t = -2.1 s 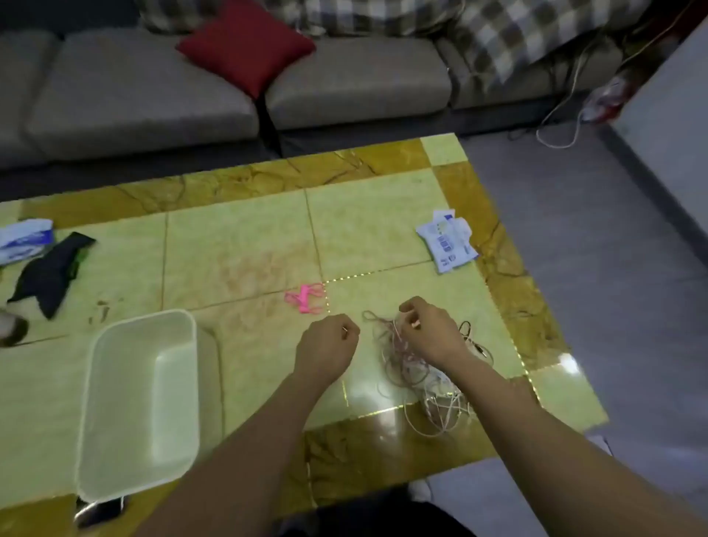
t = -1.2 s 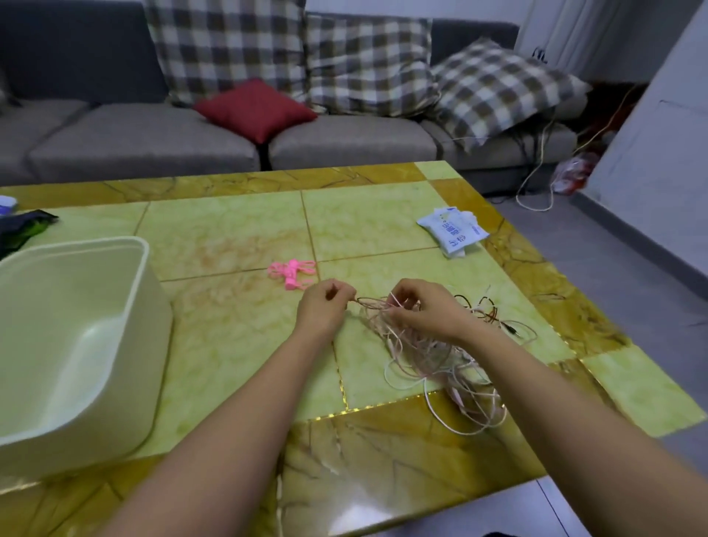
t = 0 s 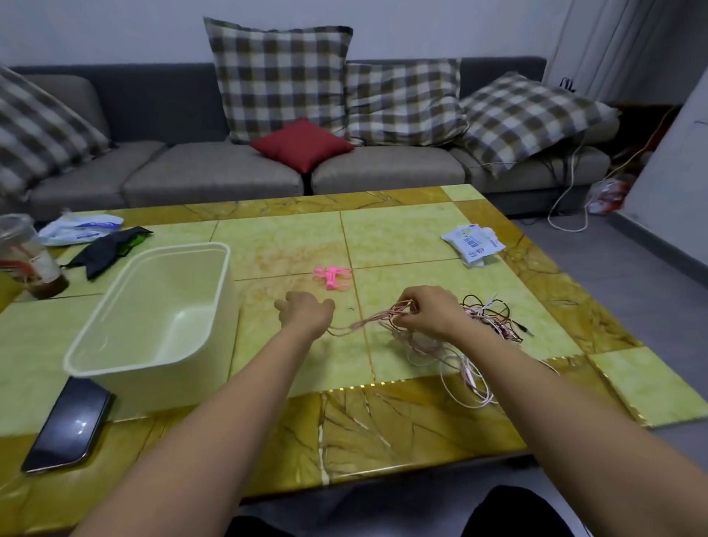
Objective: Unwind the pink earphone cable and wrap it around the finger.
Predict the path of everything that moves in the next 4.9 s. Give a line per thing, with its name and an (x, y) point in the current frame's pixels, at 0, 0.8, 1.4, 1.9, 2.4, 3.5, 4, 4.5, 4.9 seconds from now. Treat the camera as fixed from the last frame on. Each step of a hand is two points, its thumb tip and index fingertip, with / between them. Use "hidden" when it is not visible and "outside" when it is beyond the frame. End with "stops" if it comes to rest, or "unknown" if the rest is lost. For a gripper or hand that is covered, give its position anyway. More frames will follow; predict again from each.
pink earphone cable: (385, 319) (391, 315) (397, 313) (363, 314) (359, 330) (381, 338) (373, 334) (366, 333) (362, 348)
tangled white cables: (465, 365) (465, 365) (468, 349) (446, 355) (462, 369) stops
left hand: (326, 303)/(294, 302) (382, 318)/(381, 271) (359, 272)/(369, 285) (321, 269)/(326, 277) (311, 300)/(318, 306) (370, 331)/(378, 329) (337, 290)/(340, 296) (327, 289)/(340, 297) (327, 318)/(328, 307)
right hand: (393, 316)/(397, 306) (393, 325)/(398, 297) (467, 309)/(453, 290) (430, 296)/(426, 287) (404, 294)/(405, 284) (402, 327)/(396, 322) (439, 320)/(444, 302) (435, 287)/(430, 300) (415, 323)/(412, 329)

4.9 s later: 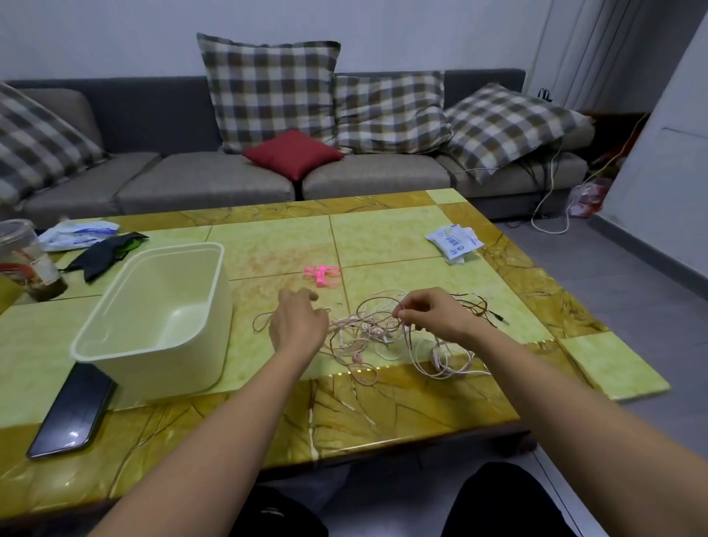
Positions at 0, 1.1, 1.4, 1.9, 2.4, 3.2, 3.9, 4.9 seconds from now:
pink earphone cable: (347, 334) (351, 334) (349, 334) (350, 335) (349, 336) (341, 330) (313, 329) (362, 335)
left hand: (316, 308)/(316, 300) (338, 287)/(352, 293) (334, 290)/(348, 298) (338, 292)/(352, 296) (333, 296)/(347, 301) (313, 312)/(310, 319) (373, 299)/(382, 308) (366, 289)/(366, 295)
right hand: (397, 312)/(394, 317) (405, 335)/(400, 316) (403, 332)/(401, 323) (379, 311)/(372, 307) (370, 341)/(377, 349) (416, 297)/(402, 314) (401, 324)/(399, 333) (417, 346)/(414, 368)

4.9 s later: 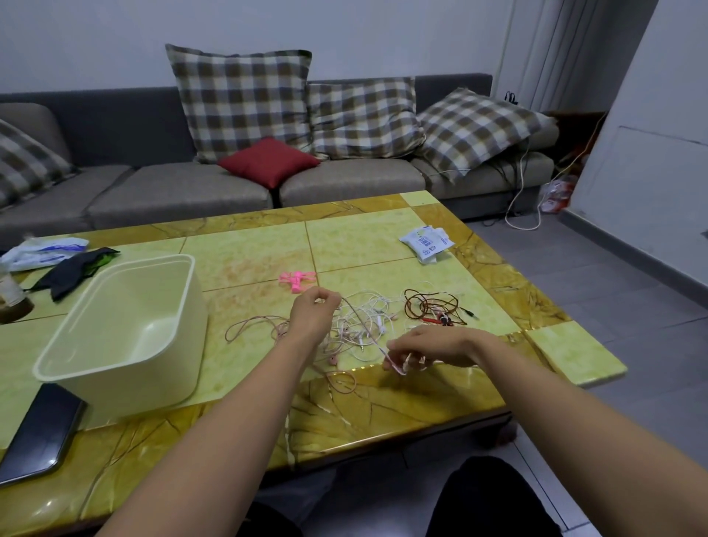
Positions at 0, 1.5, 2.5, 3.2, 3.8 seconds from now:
pink earphone cable: (334, 338) (287, 331) (291, 334) (290, 334) (336, 331)
tangled white cables: (374, 323) (374, 323) (373, 332) (403, 335) (403, 341)
left hand: (336, 293)/(337, 298) (356, 313)/(354, 321) (343, 279)/(349, 290) (345, 281)/(346, 294) (321, 286)/(328, 301)
right hand: (389, 345)/(387, 367) (403, 328)/(405, 335) (386, 329)/(386, 322) (404, 273)/(397, 284) (392, 295)/(382, 305)

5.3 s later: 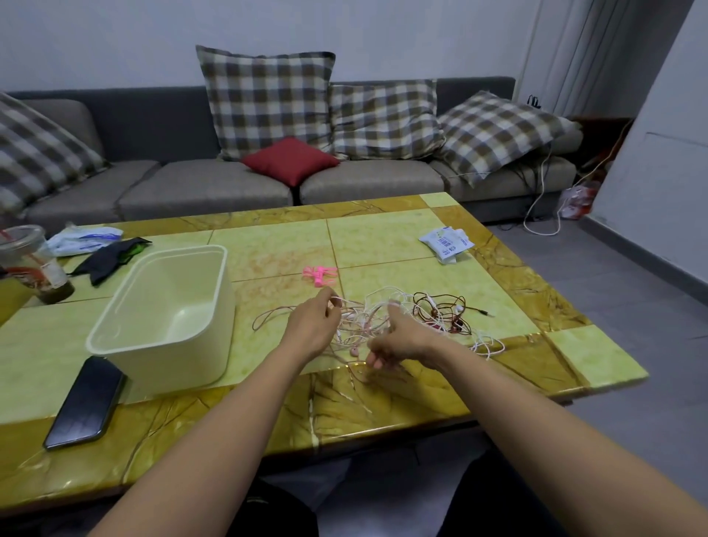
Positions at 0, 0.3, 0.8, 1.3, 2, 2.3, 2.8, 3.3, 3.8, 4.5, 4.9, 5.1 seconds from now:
pink earphone cable: (346, 332) (341, 334) (322, 332) (339, 330) (343, 306) (338, 311) (320, 320) (329, 321) (324, 328) (326, 344) (331, 342) (334, 341)
tangled white cables: (404, 316) (384, 322) (397, 325) (410, 336) (431, 328) (448, 329) (436, 313) (435, 323) stops
left hand: (338, 304)/(340, 305) (321, 311)/(324, 324) (274, 302)/(274, 318) (307, 305)/(306, 291) (284, 290)/(287, 285) (278, 288)/(283, 283) (283, 307)/(260, 298) (306, 322)/(313, 322) (309, 325)/(305, 322) (308, 354)/(311, 331) (303, 342)/(306, 345) (295, 330)/(292, 341)
right hand: (371, 343)/(389, 304) (388, 335)/(391, 311) (409, 297)/(435, 293) (371, 294)/(362, 302) (402, 309)/(412, 304) (435, 304)/(448, 310) (348, 335)/(349, 311) (382, 298)/(386, 307) (342, 310)/(333, 299) (351, 352)/(353, 352) (376, 337)/(380, 348) (371, 317)/(368, 338)

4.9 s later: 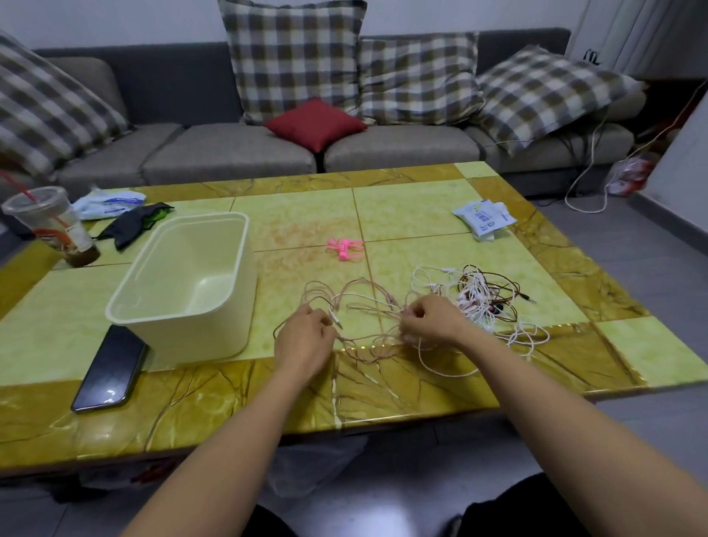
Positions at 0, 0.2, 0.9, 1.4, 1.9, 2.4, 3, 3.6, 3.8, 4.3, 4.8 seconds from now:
pink earphone cable: (356, 321) (359, 320) (352, 328) (355, 323) (357, 324) (365, 302) (357, 310) (354, 303) (350, 302) (354, 309) (361, 322)
tangled white cables: (481, 312) (481, 312) (481, 312) (435, 314) (434, 323) (458, 314) (474, 306) (464, 319) (475, 299) (463, 322) (466, 308)
left hand: (326, 320)/(330, 322) (319, 306)/(315, 318) (327, 316)/(320, 322) (282, 317)/(258, 305) (355, 333)/(354, 331) (346, 302)/(345, 287) (340, 285)/(343, 303) (315, 286)/(314, 296) (316, 276)/(318, 289) (292, 301)/(286, 297) (340, 290)/(329, 319)
right hand: (405, 317)/(409, 330) (401, 296)/(397, 319) (376, 305)/(382, 313) (441, 257)/(445, 247) (423, 277)/(421, 267) (453, 282)/(446, 261) (392, 339)/(389, 312) (418, 310)/(420, 284) (370, 306)/(369, 273) (424, 316)/(412, 314) (413, 322)/(404, 315)

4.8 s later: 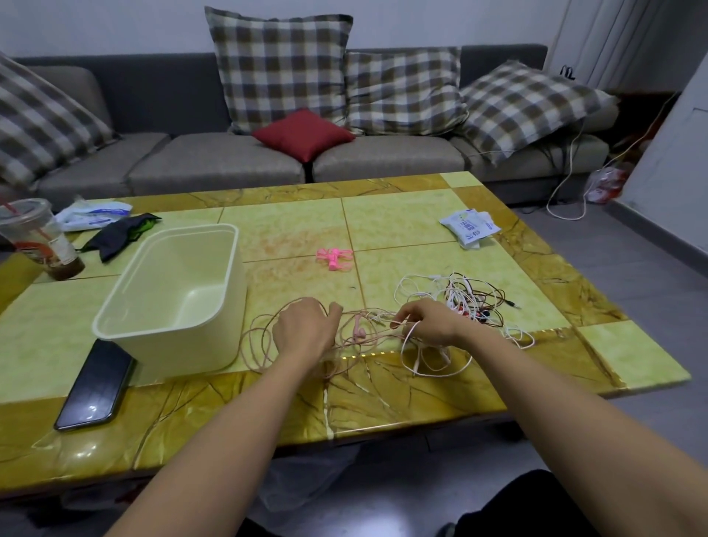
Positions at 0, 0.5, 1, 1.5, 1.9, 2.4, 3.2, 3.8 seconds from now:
pink earphone cable: (352, 331) (361, 333) (351, 326) (333, 329) (337, 331) (337, 336) (342, 334) (335, 334)
tangled white cables: (454, 316) (454, 312) (445, 329) (432, 329) (433, 334) (447, 315) stops
left hand: (331, 300)/(320, 329) (374, 355)/(360, 343) (354, 324)/(341, 329) (317, 319)/(310, 316) (333, 314)/(317, 310) (325, 323)/(334, 323) (338, 328)/(337, 335) (297, 309)/(303, 310)
right hand: (403, 331)/(394, 324) (390, 342)/(405, 360) (440, 267)/(437, 285) (431, 290)/(436, 292) (423, 315)/(420, 311) (369, 314)/(363, 304) (371, 300)/(369, 294) (364, 327)/(367, 342)

